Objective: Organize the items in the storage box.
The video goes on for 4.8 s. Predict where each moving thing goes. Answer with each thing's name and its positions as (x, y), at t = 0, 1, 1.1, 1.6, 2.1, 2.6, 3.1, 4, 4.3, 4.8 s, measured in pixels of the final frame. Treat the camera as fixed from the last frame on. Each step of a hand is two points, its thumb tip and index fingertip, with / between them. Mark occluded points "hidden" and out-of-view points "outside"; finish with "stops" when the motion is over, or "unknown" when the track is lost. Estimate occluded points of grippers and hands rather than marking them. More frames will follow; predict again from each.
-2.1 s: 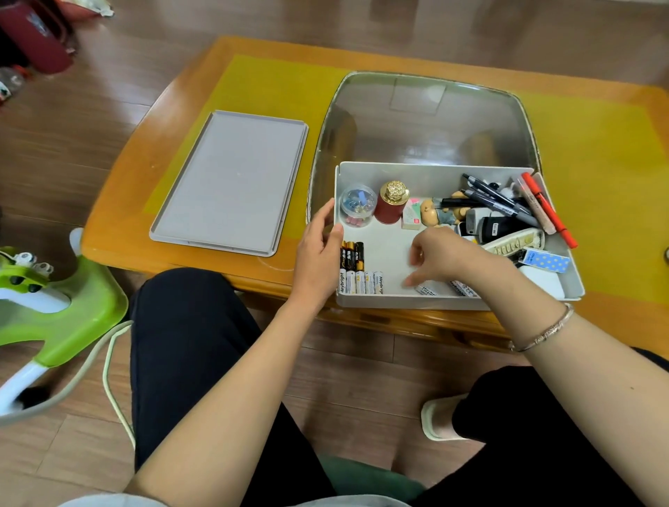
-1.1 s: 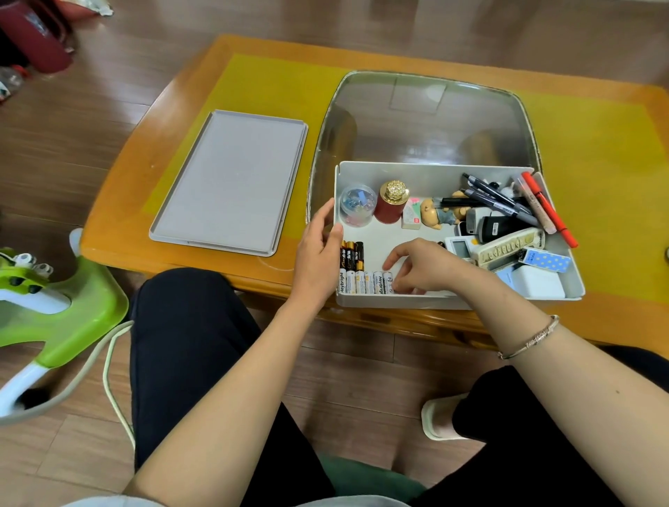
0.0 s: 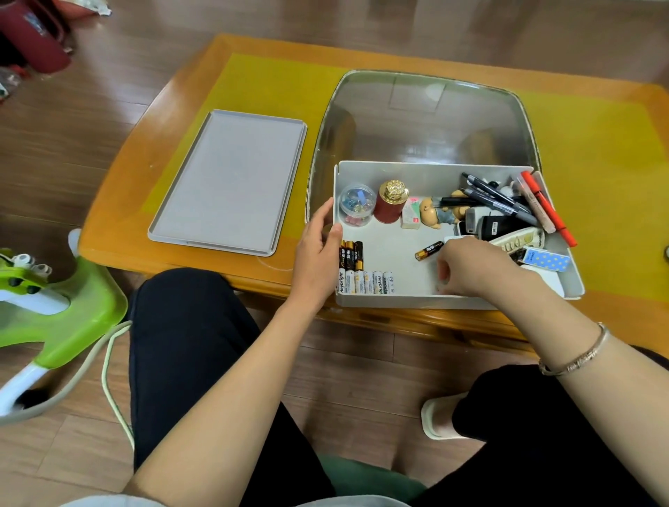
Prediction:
white battery: hidden (411, 287) (401, 285) stops
black and gold battery: (429, 251) hidden hidden hidden (424, 255) (392, 245) (369, 254) stops
left hand: (337, 221)/(331, 197) (338, 221)/(332, 197) (339, 221)/(332, 197) (338, 220)/(332, 196) (337, 220)/(331, 197) (337, 221)/(331, 197) (337, 221)/(332, 196) (378, 228)/(394, 198) (413, 270)/(449, 260) (438, 282)/(463, 254)
right hand: (446, 283)/(444, 274) (404, 274)/(408, 271) (394, 275)/(400, 275) (413, 271)/(399, 260) (429, 252)/(425, 247) (386, 245)/(384, 232) (383, 246)/(374, 234) (451, 282)/(465, 303) (445, 280)/(457, 287) (449, 282)/(459, 274)

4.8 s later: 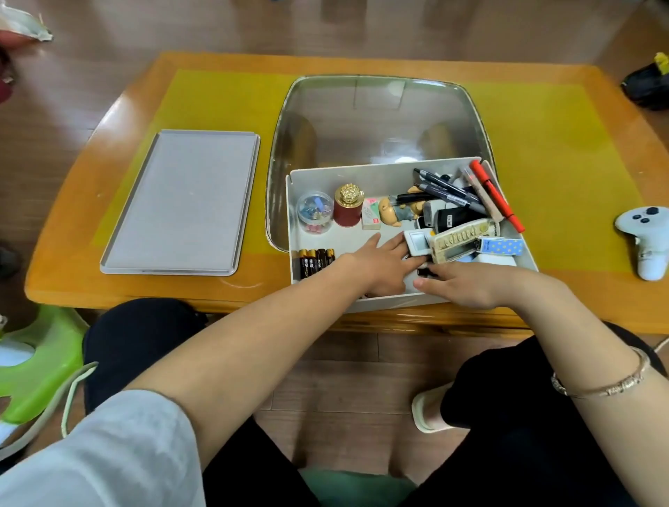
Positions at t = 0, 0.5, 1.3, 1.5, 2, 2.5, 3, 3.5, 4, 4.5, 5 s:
black and gold battery: hidden hidden hidden (398, 290) (386, 279) (383, 276) (380, 280) (357, 270) (357, 259) (354, 246) (341, 262)
left hand: (405, 280)/(426, 249) (365, 270)/(393, 245) (391, 288)/(389, 253) (383, 270)/(380, 241) (377, 273)/(376, 243) (350, 226)/(349, 215) (298, 236)/(288, 195) (297, 237)/(289, 202) stops
right hand: (411, 280)/(423, 270) (388, 279)/(417, 281) (415, 283)/(412, 287) (424, 282)/(418, 287) (400, 285)/(385, 273) (407, 278)/(403, 285) (381, 286)/(381, 275) (354, 274)/(340, 269) (355, 262)/(335, 254) (345, 239)/(340, 231) (351, 254)/(341, 244)

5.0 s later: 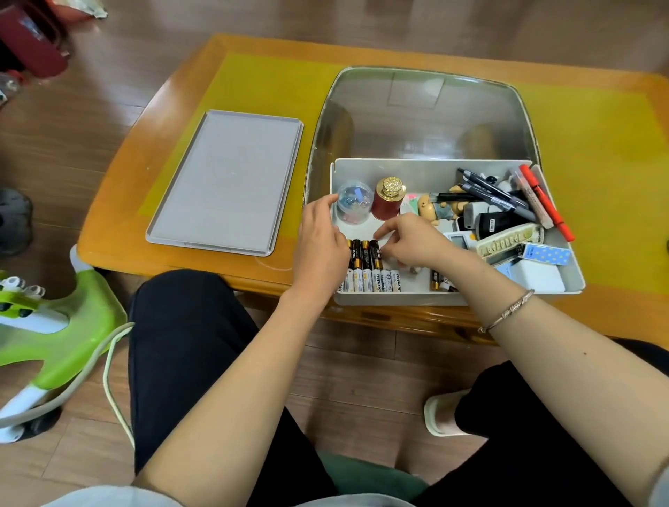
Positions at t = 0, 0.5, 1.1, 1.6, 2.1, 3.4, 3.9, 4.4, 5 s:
white battery: (405, 249) (405, 249) (405, 249) (412, 255) (394, 255) (407, 255) (404, 280) stops
white battery: (394, 258) (394, 258) (394, 258) hidden hidden hidden hidden hidden (426, 235)
right hand: (386, 247)/(376, 237) (387, 255)/(376, 235) (435, 268)/(422, 260) (407, 264)/(406, 255) (387, 244)/(390, 237) (404, 260)/(404, 246) (422, 278)/(403, 266) (450, 276)/(433, 275) (436, 265)/(432, 260)

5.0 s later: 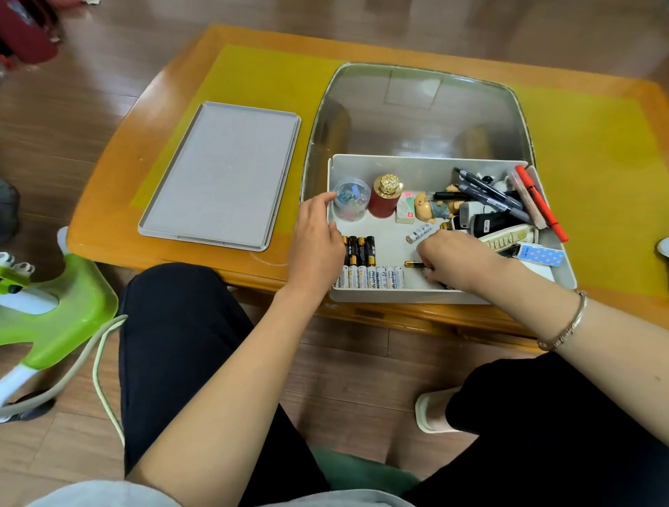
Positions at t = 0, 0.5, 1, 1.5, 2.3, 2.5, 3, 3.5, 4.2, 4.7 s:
white battery: (422, 233) (408, 264) (409, 277) stops
white battery: hidden hidden hidden hidden hidden (430, 251) (426, 251) (421, 265) (418, 278) (418, 278)
right hand: (431, 263)/(427, 258) (400, 250)/(399, 247) (412, 274)/(408, 271) (446, 276)/(437, 279) (414, 275)/(433, 262) (426, 253)/(430, 243) (424, 245)/(420, 246) (413, 258)/(414, 249) (424, 264)/(421, 254) (423, 258)/(420, 244)

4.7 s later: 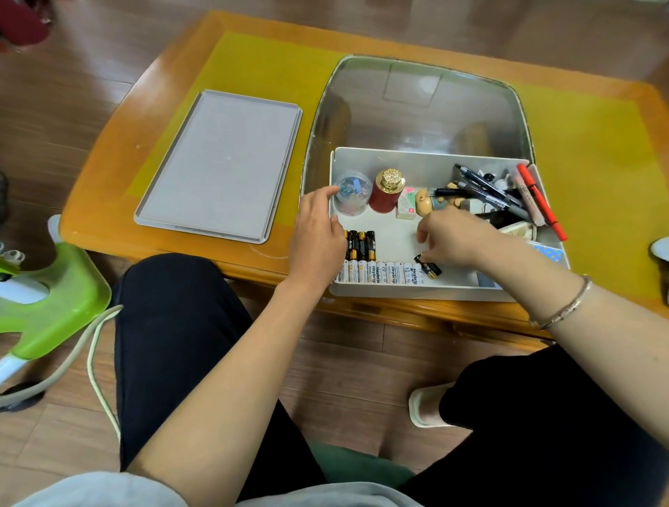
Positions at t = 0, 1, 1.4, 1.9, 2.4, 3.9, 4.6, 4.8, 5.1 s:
black and gold battery: (432, 266) (417, 250) (410, 244) (402, 237) (381, 247) stops
black and gold battery: (425, 268) (425, 268) (425, 268) (425, 268) (425, 268) (409, 252) (411, 256) (411, 255) (411, 245)
right hand: (423, 254)/(420, 240) (430, 245)/(432, 225) (424, 241)/(413, 221) (400, 233)/(404, 225) (382, 239)/(378, 233) (416, 256)/(421, 247) (410, 270)/(421, 262) (406, 270)/(421, 265) (414, 253)/(419, 254)

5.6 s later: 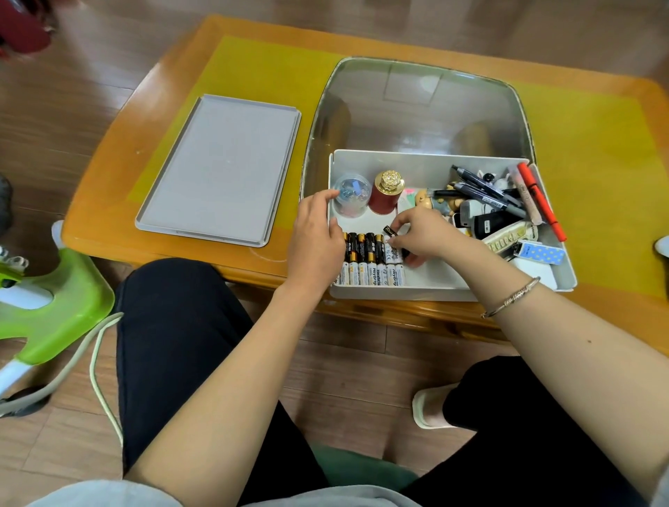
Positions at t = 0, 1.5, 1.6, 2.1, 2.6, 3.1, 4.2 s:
black and gold battery: (393, 235) (405, 249) (405, 249) (405, 249) (405, 249) (405, 249) (404, 242)
left hand: (332, 217)/(334, 189) (333, 216)/(335, 188) (333, 216)/(335, 188) (332, 217)/(334, 188) (333, 217)/(335, 188) (333, 218)/(335, 188) (333, 200)/(336, 171)
right hand: (390, 241)/(391, 233) (424, 263)/(413, 249) (425, 263)/(411, 245) (413, 282)/(406, 236) (421, 272)/(409, 239) (416, 278)/(406, 236) (408, 258)/(406, 230)

